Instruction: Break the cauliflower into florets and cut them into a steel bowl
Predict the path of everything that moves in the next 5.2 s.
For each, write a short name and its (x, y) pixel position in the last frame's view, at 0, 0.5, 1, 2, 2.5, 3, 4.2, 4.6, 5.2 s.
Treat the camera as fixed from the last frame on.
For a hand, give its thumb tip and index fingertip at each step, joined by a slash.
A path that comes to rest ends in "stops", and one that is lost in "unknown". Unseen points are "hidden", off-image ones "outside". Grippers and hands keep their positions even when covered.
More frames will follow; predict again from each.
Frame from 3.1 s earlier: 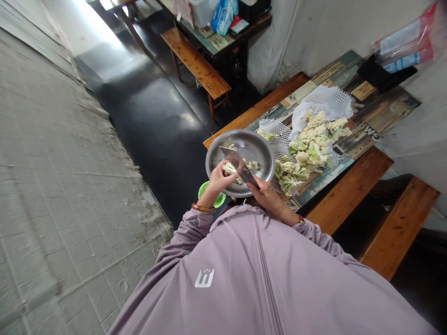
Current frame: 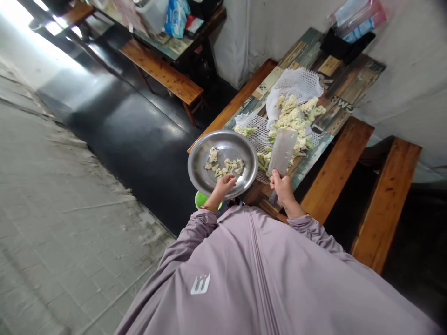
steel cleaver: (281, 154) (336, 163) (315, 160) (266, 154) (269, 157) (270, 157) (268, 162) (264, 163) (264, 165)
large cauliflower branch: (276, 171) (279, 171) (283, 168) (251, 182) (235, 184) (239, 192) (239, 199) stops
left hand: (236, 179)/(236, 177) (276, 174)/(278, 168) (285, 168)/(286, 165) (245, 193)/(233, 172) (241, 195)/(233, 177) (244, 202)/(236, 181) (247, 213)/(233, 187) (251, 213)/(238, 189) unknown
right hand: (273, 169)/(273, 182) (317, 174)/(313, 186) unknown

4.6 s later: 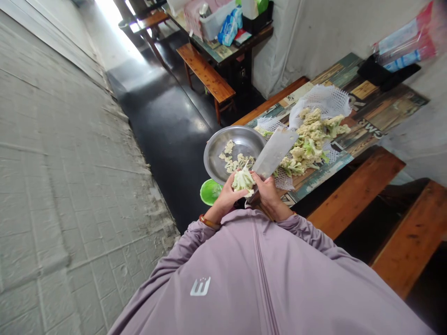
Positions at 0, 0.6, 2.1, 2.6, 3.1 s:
steel cleaver: (274, 154) (273, 155) (190, 179) (176, 191) (181, 191)
large cauliflower branch: (243, 181) (243, 179) (178, 204) (163, 209) (167, 207)
right hand: (251, 174)/(250, 173) (253, 172)/(252, 171) (178, 199)/(183, 198) (167, 205)/(170, 204) (170, 204)/(175, 204)

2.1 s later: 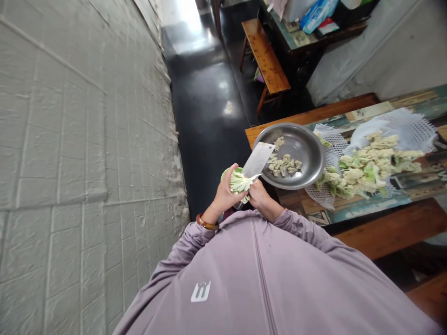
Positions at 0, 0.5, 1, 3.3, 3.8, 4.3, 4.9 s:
steel cleaver: (257, 161) (233, 168) (234, 169) (226, 186) (234, 182) (234, 182) (244, 174)
large cauliflower branch: (239, 181) (217, 181) (220, 180) (229, 176) (232, 177) (235, 177) (230, 171)
left hand: (247, 193)/(237, 165) (224, 191)/(216, 166) (225, 189)/(219, 166) (228, 178)/(227, 178) (236, 178)/(233, 179) (238, 179)/(236, 179) (232, 172)/(231, 170)
right hand: (241, 177)/(241, 176) (221, 178)/(222, 178) (221, 177)/(222, 180) (239, 186)/(236, 184) (243, 185)/(241, 185) (241, 184)/(241, 185) (245, 183)/(245, 187)

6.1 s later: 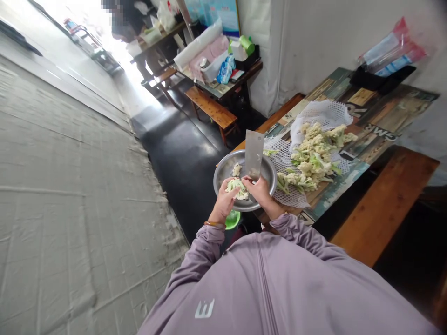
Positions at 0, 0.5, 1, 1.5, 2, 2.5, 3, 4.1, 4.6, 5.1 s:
steel cleaver: (254, 155) (264, 146) (240, 155) (260, 149) (249, 152) (254, 149) (257, 154) (268, 149) (248, 158) (247, 153)
large cauliflower branch: (237, 188) (228, 181) (227, 177) (224, 179) (233, 182) (232, 183) (235, 182) (233, 171) (231, 174) (238, 179)
left hand: (240, 188)/(235, 180) (227, 177)/(227, 173) (226, 173)/(224, 169) (224, 177)/(224, 173) (230, 181)/(231, 176) (226, 178)/(232, 175) (230, 182)/(231, 168) (228, 171)/(234, 168) (234, 176)/(232, 168) (242, 186)/(237, 173)
right hand: (244, 179)/(246, 178) (252, 170)/(254, 169) (233, 181)/(238, 176) (246, 174)/(248, 174) (240, 178)/(244, 175) (245, 175)/(246, 173) (240, 183)/(246, 175) (249, 174)/(249, 169) (249, 178)/(247, 182) (244, 176)/(247, 174)

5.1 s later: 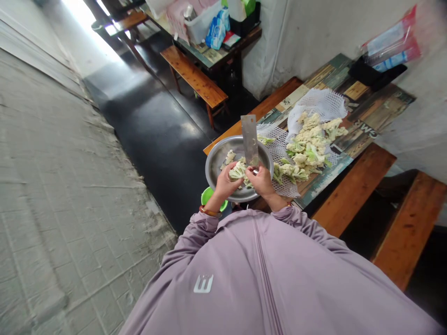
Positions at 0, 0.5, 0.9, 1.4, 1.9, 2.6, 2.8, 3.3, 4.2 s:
steel cleaver: (250, 142) (252, 146) (229, 161) (231, 163) (233, 161) (241, 158) (242, 159) (234, 163) (246, 159)
large cauliflower branch: (239, 171) (232, 170) (229, 167) (234, 168) (234, 167) (233, 168) (234, 168) (233, 168) (228, 171)
left hand: (244, 180)/(238, 165) (234, 173)/(231, 165) (237, 172)/(231, 160) (241, 174)/(235, 161) (242, 174)/(234, 162) (239, 173)/(233, 163) (240, 175)/(234, 163) (239, 173)/(234, 165) (237, 176)/(230, 167)
right hand: (246, 169)/(248, 166) (257, 171)/(252, 173) (249, 183)/(242, 175) (248, 185)/(240, 174) (248, 184)/(241, 169) (245, 180)/(242, 185) (247, 181)/(244, 188) (245, 183)/(238, 173) (251, 178)/(251, 186)

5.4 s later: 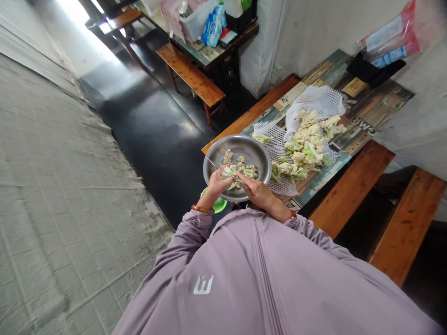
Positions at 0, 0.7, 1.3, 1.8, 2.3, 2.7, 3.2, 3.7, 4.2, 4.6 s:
steel cleaver: (223, 169) (239, 156) (250, 150) (244, 155) (242, 157) (238, 159) (237, 160) (240, 156) (227, 162) (244, 158)
left hand: (238, 179)/(233, 167) (241, 175)/(240, 167) (234, 173)/(232, 165) (225, 169)/(227, 165) (228, 169)/(228, 161) (227, 169)/(227, 161) (230, 171)/(230, 161) (236, 173)/(237, 166) (241, 182)/(237, 174) (235, 178)/(236, 170)
right hand: (241, 185)/(234, 173) (245, 177)/(241, 180) (250, 172)/(249, 178) (245, 174)/(247, 183) (242, 179)/(245, 194) (241, 181)/(244, 195) (238, 180)/(244, 193) (241, 179)/(239, 187) (240, 184)/(236, 177) (251, 177)/(248, 182)

